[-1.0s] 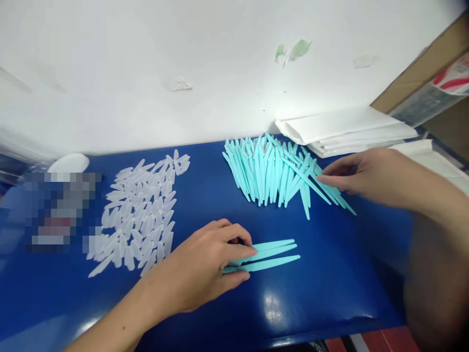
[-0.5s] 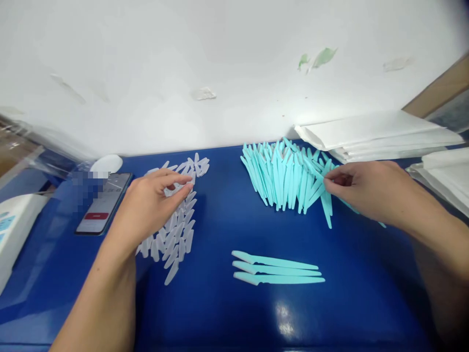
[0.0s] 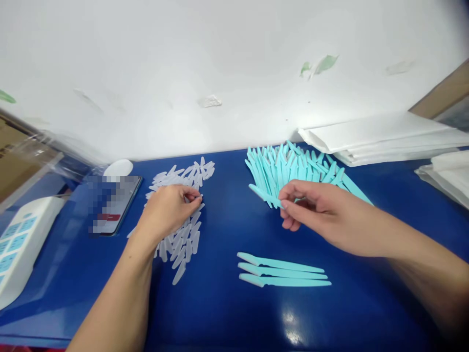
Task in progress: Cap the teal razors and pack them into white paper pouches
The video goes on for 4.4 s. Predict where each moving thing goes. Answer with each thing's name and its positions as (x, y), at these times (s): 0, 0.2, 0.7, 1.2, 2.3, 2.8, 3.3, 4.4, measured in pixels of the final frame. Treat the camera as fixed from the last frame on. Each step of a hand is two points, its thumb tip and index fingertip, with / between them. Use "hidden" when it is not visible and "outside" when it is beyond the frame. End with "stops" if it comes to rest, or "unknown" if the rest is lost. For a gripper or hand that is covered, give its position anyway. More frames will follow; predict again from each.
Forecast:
teal razor: (283, 204) (274, 209) (272, 217) (275, 217) (283, 254) stops
teal razor: hidden hidden hidden hidden hidden (326, 189) (323, 187) (283, 222)
translucent razor cap: (199, 199) (201, 197) (235, 197) (240, 200) (256, 251) (251, 255) stops
translucent razor cap: hidden hidden hidden hidden hidden hidden (197, 208) (237, 198)
left hand: (202, 199)/(199, 202) (203, 195)/(201, 201) (237, 190)/(232, 191) (241, 193)/(234, 194) (247, 264)/(258, 259) (229, 217)/(229, 217) (201, 207)/(195, 207) (235, 190)/(231, 191)
right hand: (277, 206)/(285, 214) (265, 209)/(278, 222) (266, 221)/(279, 229) (268, 221)/(279, 228) (282, 270)/(277, 265) (330, 190)/(329, 195) (320, 185)/(336, 196) (274, 228)/(277, 234)

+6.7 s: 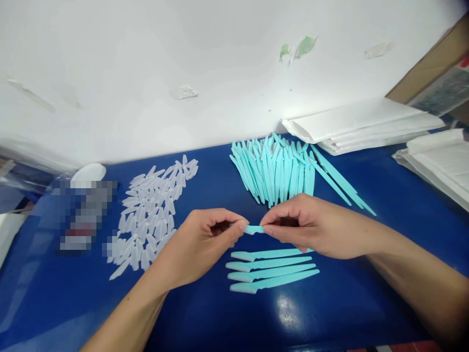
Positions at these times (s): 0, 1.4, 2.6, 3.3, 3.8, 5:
teal razor: (277, 231) (268, 256) stops
teal razor: (330, 181) (330, 181) (271, 213) (263, 220) (266, 219) (271, 228)
translucent razor cap: (249, 230) (236, 255) stops
translucent razor cap: hidden (190, 222) (209, 204) (227, 216) (228, 215) (241, 231)
left hand: (250, 224)/(251, 234) (188, 202)/(184, 205) (206, 202)/(205, 201) (223, 214)/(224, 217) (223, 219)/(228, 217) (244, 227)/(245, 236)
right hand: (262, 236)/(265, 246) (336, 169)/(348, 174) (271, 220)/(276, 222) (267, 229)/(272, 231) (271, 230)/(277, 230) (266, 234)/(271, 237)

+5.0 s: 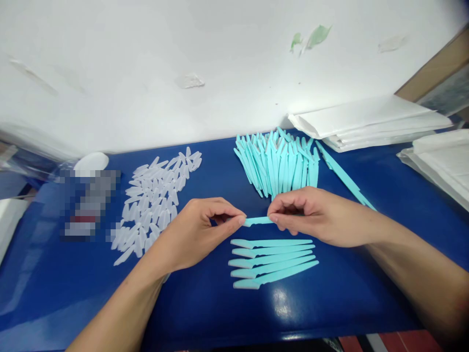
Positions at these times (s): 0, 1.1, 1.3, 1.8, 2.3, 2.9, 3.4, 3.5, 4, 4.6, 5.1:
teal razor: (274, 220) (272, 243) stops
teal razor: hidden hidden (341, 176) (339, 188) (302, 181) (271, 209) (272, 211) (272, 216) (273, 234) (272, 240) (272, 240)
translucent razor cap: (245, 222) (240, 242) stops
translucent razor cap: hidden hidden (189, 230) (189, 230) (192, 227) (219, 188) (243, 200) (243, 212) (245, 232) (241, 239) (241, 239)
left hand: (248, 219)/(249, 227) (229, 211)/(232, 212) (194, 180)/(193, 183) (188, 182)/(187, 184) (192, 226)/(192, 228) (218, 183)/(215, 182) (242, 198)/(238, 201) (242, 211)/(241, 215) (240, 231)/(245, 238) (192, 192)/(186, 195) (187, 232)/(182, 231)
right hand: (270, 225)/(274, 230) (298, 195)/(298, 198) (335, 168)/(344, 173) (335, 175)/(338, 178) (292, 196)/(300, 195) (264, 215)/(277, 219) (266, 219)/(271, 222) (266, 219)/(269, 228) (270, 231)/(272, 244) (335, 169)/(349, 171) (338, 175)/(345, 180)

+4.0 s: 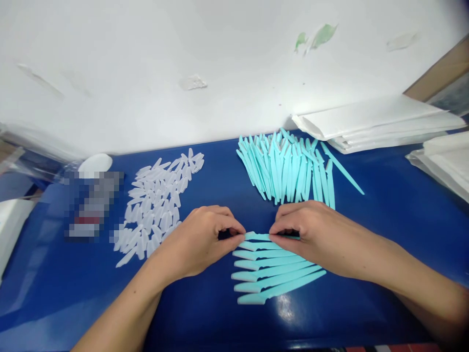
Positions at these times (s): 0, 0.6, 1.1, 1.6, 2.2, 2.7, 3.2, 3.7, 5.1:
teal razor: (342, 168) (342, 168) (349, 176) (341, 176) (272, 215) (274, 216) (276, 216) (281, 215) (271, 234)
translucent razor cap: (190, 242) (190, 242) (190, 242) (210, 207) (223, 194) (225, 198) (239, 208) (223, 201) (241, 235)
left hand: (243, 235)/(248, 241) (194, 194)/(189, 197) (189, 235)/(185, 233) (216, 214)/(216, 208) (221, 188)/(215, 193) (219, 191)/(213, 196) (242, 206)/(238, 202) (219, 191)/(213, 206) (203, 194)/(202, 197)
right hand: (274, 235)/(275, 248) (341, 170)/(356, 173) (344, 177)/(351, 182) (331, 194)/(342, 191) (284, 235)/(281, 233) (286, 232)/(283, 232) (285, 234)/(283, 235) (298, 231)/(298, 233) (332, 180)/(356, 188)

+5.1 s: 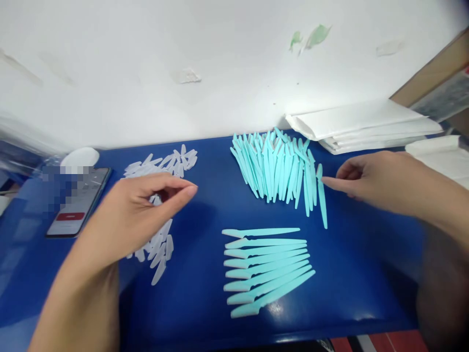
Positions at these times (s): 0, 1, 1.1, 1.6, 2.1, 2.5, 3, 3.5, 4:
teal razor: (322, 197) (345, 186) (346, 189) (275, 203) (270, 204) (271, 207) stops
translucent razor cap: hidden (179, 239) (186, 230) (212, 178) (222, 190) (225, 193) (234, 201) (240, 206) (223, 200)
left hand: (193, 192)/(193, 194) (186, 239)/(176, 251) (190, 234)/(182, 245) (213, 175)/(207, 172) (220, 186)/(214, 188) (224, 189)/(218, 190) (235, 196)/(229, 199) (230, 209)/(235, 204) (225, 195)/(214, 209)
right hand: (321, 180)/(342, 188) (332, 185)/(341, 186) (335, 186)/(342, 185) (272, 212)/(266, 204) (265, 210)/(265, 209) (265, 213)/(265, 212) (265, 209)/(265, 214) stops

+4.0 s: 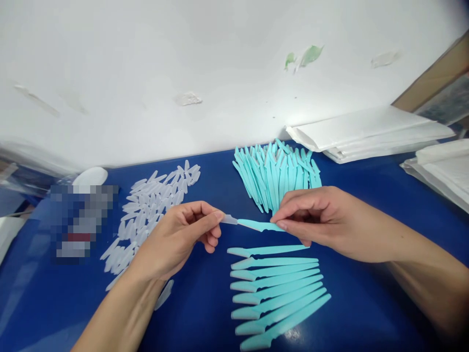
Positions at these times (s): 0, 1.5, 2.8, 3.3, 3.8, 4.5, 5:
teal razor: (279, 228) (270, 243) (267, 242) (267, 242) (267, 242) hidden hidden
translucent razor cap: (228, 219) (238, 243) (238, 241) (238, 241) (238, 241) hidden hidden
white paper pouch: (443, 174) (443, 174) (443, 174) (443, 174) outside hidden hidden
left hand: (230, 213)/(219, 228) (249, 279)/(252, 228) (247, 261)/(250, 219) (243, 255)/(246, 214) (242, 262)/(246, 216) (419, 275)/(400, 256) (465, 293)/(350, 210)
right hand: (276, 229)/(274, 235) (280, 268)/(263, 243) (365, 148)/(358, 125) (414, 139)/(415, 125) outside unknown

